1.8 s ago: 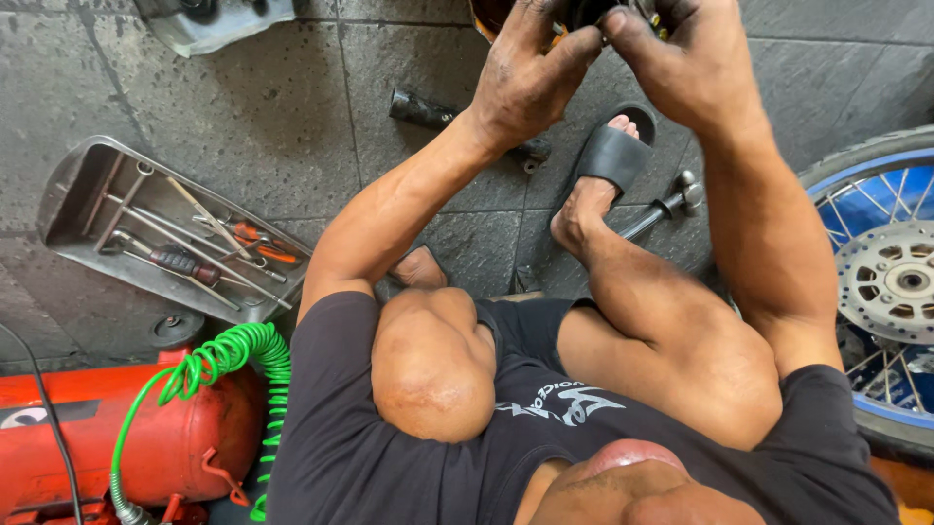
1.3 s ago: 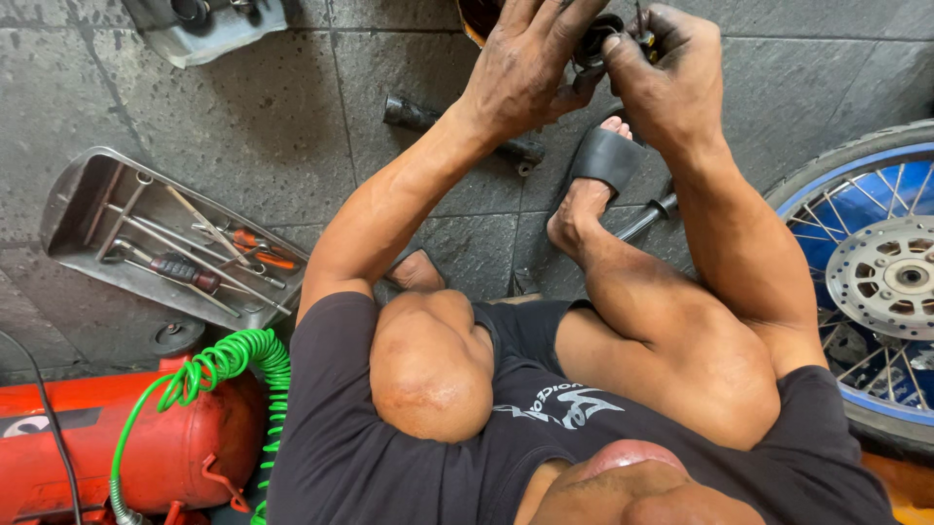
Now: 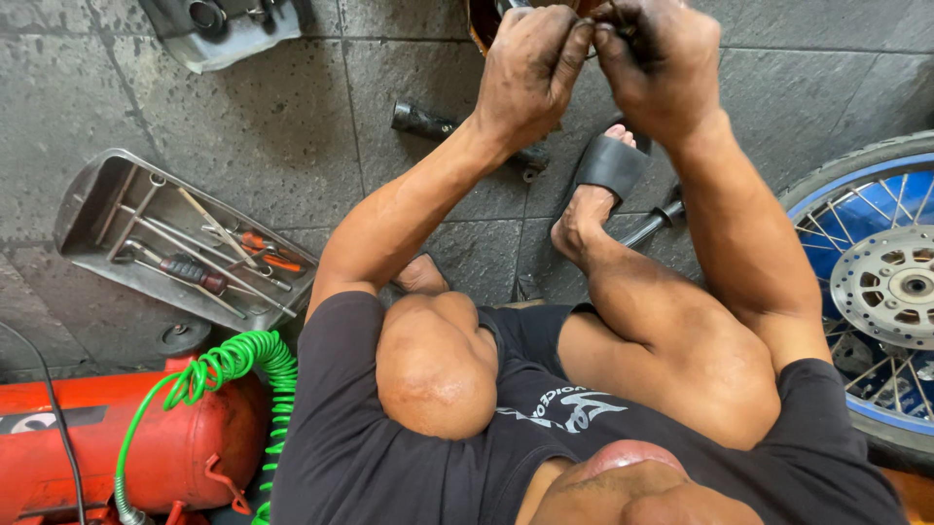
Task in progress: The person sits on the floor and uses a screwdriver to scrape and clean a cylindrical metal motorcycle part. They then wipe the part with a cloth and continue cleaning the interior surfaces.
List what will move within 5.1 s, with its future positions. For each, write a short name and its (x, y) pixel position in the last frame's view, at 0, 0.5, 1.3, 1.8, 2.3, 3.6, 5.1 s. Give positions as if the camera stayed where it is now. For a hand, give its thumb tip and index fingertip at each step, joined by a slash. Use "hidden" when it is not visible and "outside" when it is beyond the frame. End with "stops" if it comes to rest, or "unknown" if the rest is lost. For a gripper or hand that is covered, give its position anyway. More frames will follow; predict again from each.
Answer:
dark metal fork tube with mounting brackets: (514, 7) (504, 10) (488, 15) (514, 70) (526, 44) (420, 61) (455, 88)
thin wire retaining clip: (593, 36) (600, 39) (613, 44) outside hidden hidden hidden
left hand: (591, 31)/(578, 40) (585, 13)/(588, 2) (585, 27)/(571, 43) (532, 10)/(548, 4) unknown
right hand: (612, 30)/(613, 24) (612, 38)/(607, 40) (631, 46)/(627, 52) (541, 84)/(568, 28) (542, 67)/(577, 14) (673, 70)/(708, 15) (630, 90)/(632, 70)

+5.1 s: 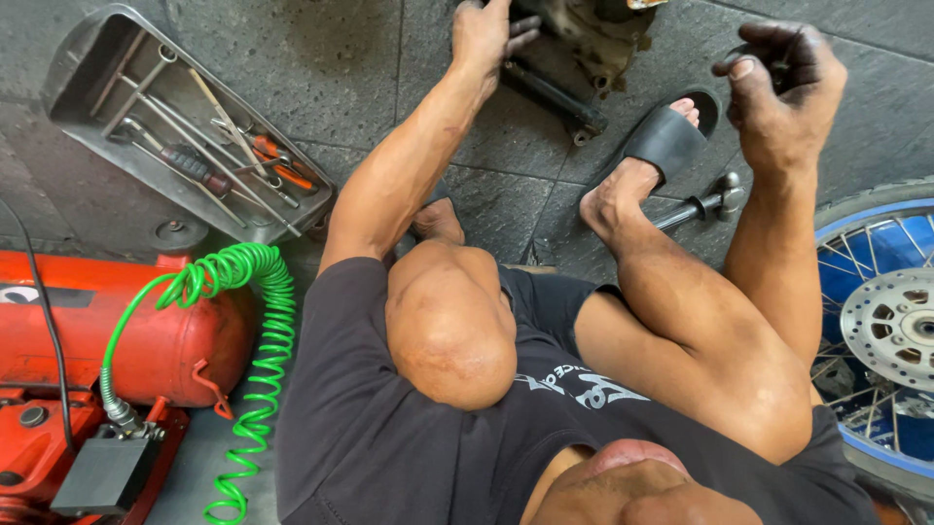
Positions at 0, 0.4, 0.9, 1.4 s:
black cylindrical fork tube: (543, 90) (538, 87) (589, 100) outside
yellow and black screwdriver: hidden (710, 63) (690, 86) (799, 68)
left hand: outside (491, 28)/(439, 6) (479, 14)/(482, 23) (727, 23)/outside
right hand: (742, 62)/(749, 38) (692, 87)/(696, 38) (671, 98)/(674, 68) (780, 72)/(808, 25)

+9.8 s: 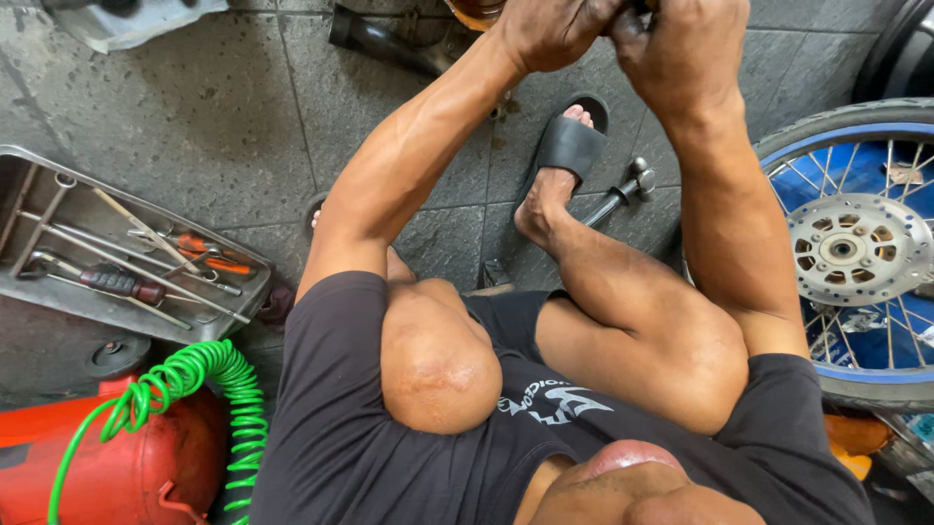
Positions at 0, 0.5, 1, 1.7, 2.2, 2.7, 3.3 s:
black cylindrical fork tube: hidden (608, 30) (581, 16) (508, 65) (370, 113) (399, 113) (395, 102)
yellow and black screwdriver: hidden (681, 13) (695, 5) outside outside (605, 9) (607, 16)
thin wire retaining clip: hidden hidden hidden outside (602, 33) (542, 21) (550, 12)

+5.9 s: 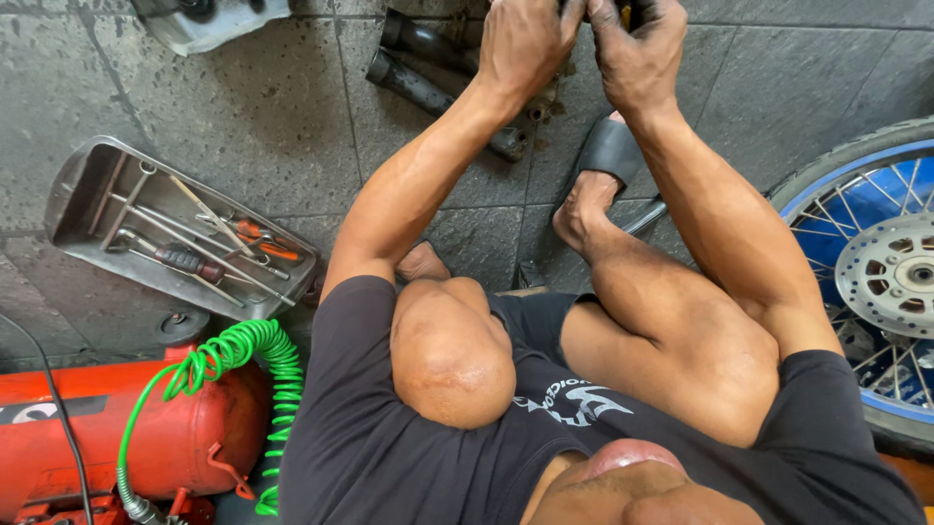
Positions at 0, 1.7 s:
left hand: outside (405, 63)/(425, 75)
right hand: outside/(598, 10) outside

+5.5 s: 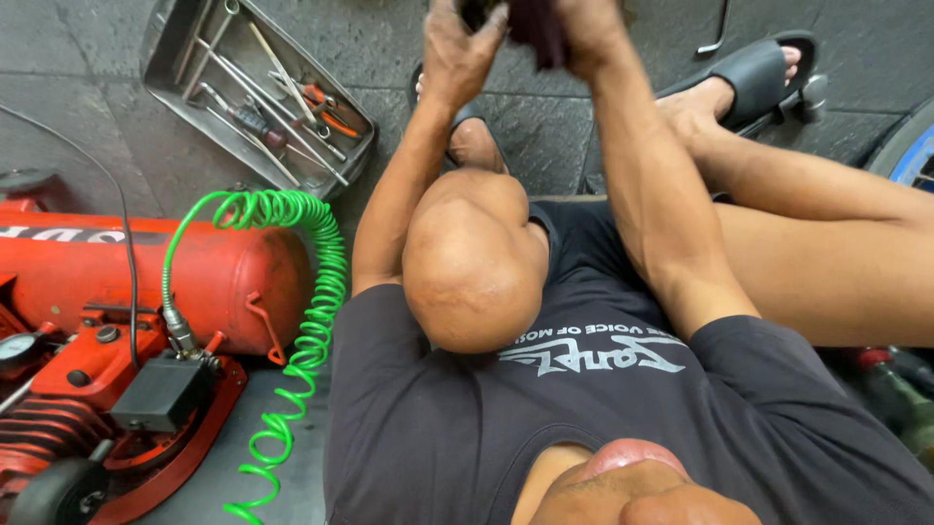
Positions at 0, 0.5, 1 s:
yellow and black screwdriver: (474, 12) (481, 2) outside
dark maroon cloth: (537, 29) outside outside
left hand: (501, 9)/(487, 1) outside outside/(476, 13)

